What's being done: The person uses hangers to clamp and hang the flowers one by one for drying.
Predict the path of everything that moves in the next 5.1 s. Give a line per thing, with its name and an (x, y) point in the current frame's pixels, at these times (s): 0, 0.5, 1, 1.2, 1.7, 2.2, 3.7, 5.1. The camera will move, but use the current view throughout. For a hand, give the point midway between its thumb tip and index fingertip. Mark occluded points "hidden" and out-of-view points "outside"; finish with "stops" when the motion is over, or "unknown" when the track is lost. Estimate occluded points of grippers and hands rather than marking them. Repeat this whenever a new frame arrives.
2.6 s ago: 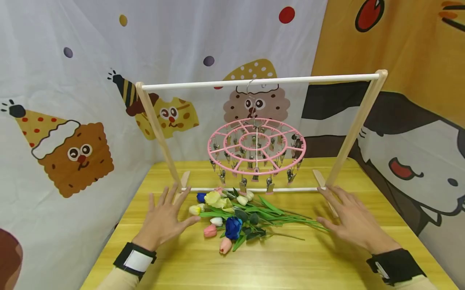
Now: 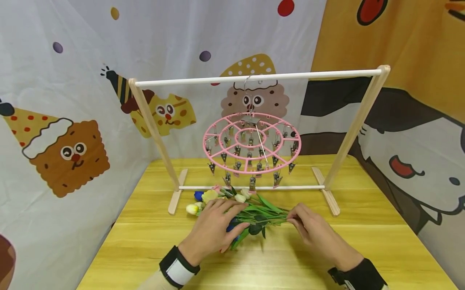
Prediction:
blue rose: (233, 226) (238, 230) (244, 235) (244, 235) (246, 231) (248, 228) (259, 226) (265, 223)
left hand: (251, 217) (261, 219) (261, 218) (260, 218) (258, 214) (255, 210) (259, 207) (261, 207)
right hand: (292, 222) (290, 215) (284, 209) (282, 208) (285, 191) (287, 183) (272, 186) (267, 188)

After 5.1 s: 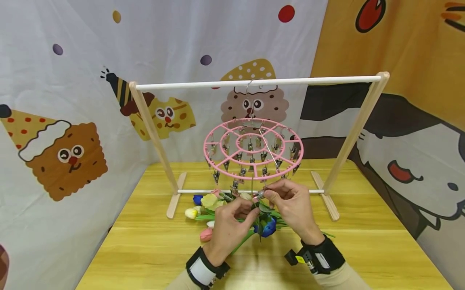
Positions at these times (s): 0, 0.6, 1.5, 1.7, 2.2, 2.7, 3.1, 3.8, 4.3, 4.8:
blue rose: (266, 227) (271, 228) (276, 217) (278, 216) (282, 211) (288, 212) (288, 208) (291, 201) (288, 198) (289, 194)
left hand: (261, 211) (261, 210) (263, 210) (261, 210) (259, 212) (254, 216) (244, 214) (241, 215) (240, 212) (239, 208)
right hand: (268, 192) (265, 192) (269, 190) (271, 189) (277, 187) (284, 183) (288, 181) (292, 177) (295, 175) (306, 179)

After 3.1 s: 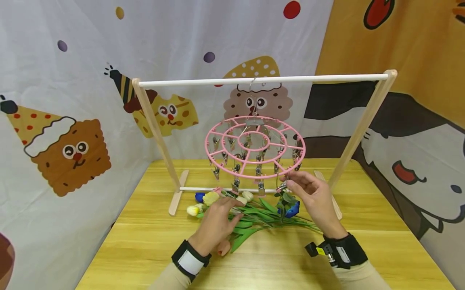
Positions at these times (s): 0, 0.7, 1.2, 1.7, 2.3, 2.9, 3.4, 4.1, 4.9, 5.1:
blue rose: (290, 208) (293, 201) (290, 198) (291, 194) stops
pale yellow open-petaled flower: (211, 198) (211, 198) (208, 197) (206, 196) (210, 194) (246, 223) (256, 231) (261, 232) stops
left hand: (246, 212) (243, 213) (242, 211) (240, 207) (243, 207) (250, 211) (258, 212) stops
right hand: (290, 180) (294, 176) (298, 175) (308, 179) (301, 203) (280, 204) (272, 195) (288, 187) (290, 183) (289, 181)

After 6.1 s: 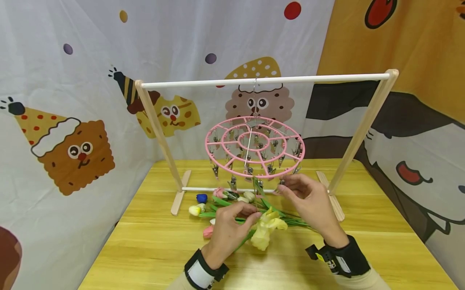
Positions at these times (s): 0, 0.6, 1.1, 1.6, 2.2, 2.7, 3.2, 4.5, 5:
pale yellow open-petaled flower: (267, 228) (262, 226) (261, 226) (258, 224) (259, 225) (260, 227) (259, 227) (282, 212) (292, 205)
left hand: (263, 215) (263, 214) (262, 214) (262, 213) (263, 212) (264, 212) (264, 212) (260, 218) (263, 229)
right hand: (283, 185) (280, 190) (276, 192) (275, 193) (270, 194) (269, 195) (270, 193) (284, 185) (290, 181)

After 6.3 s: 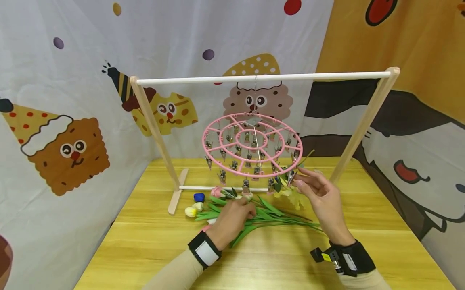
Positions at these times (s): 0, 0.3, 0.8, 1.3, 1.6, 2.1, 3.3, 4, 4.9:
yellow tulip: (190, 212) (191, 208) (187, 208) (192, 211) (193, 210) (220, 231) (250, 234) (263, 229) (271, 226)
left hand: (257, 216) (254, 213) (248, 206) (249, 197) (246, 192) (240, 183) (239, 183) (250, 187) (249, 186)
right hand: (302, 177) (310, 181) (305, 194) (290, 191) (287, 188) (286, 180) (277, 183) (274, 188) (267, 194)

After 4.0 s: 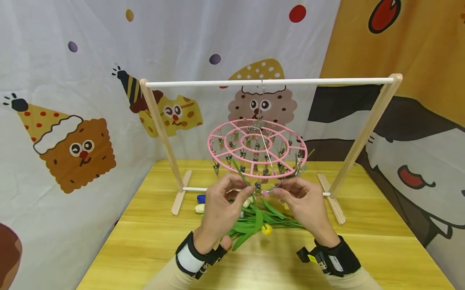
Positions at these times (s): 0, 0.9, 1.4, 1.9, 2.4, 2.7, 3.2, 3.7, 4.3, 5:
yellow tulip: (267, 230) (275, 226) (277, 222) (287, 218) (292, 217) (295, 217) hidden hidden hidden (301, 179)
left hand: (254, 188) (254, 187) (255, 186) (257, 188) (250, 193) (247, 196) (249, 211) (257, 224) (263, 226) (264, 229)
right hand: (278, 190) (271, 195) (272, 193) (276, 192) (278, 191) (282, 190) (287, 187) (295, 188) (300, 188) (297, 216)

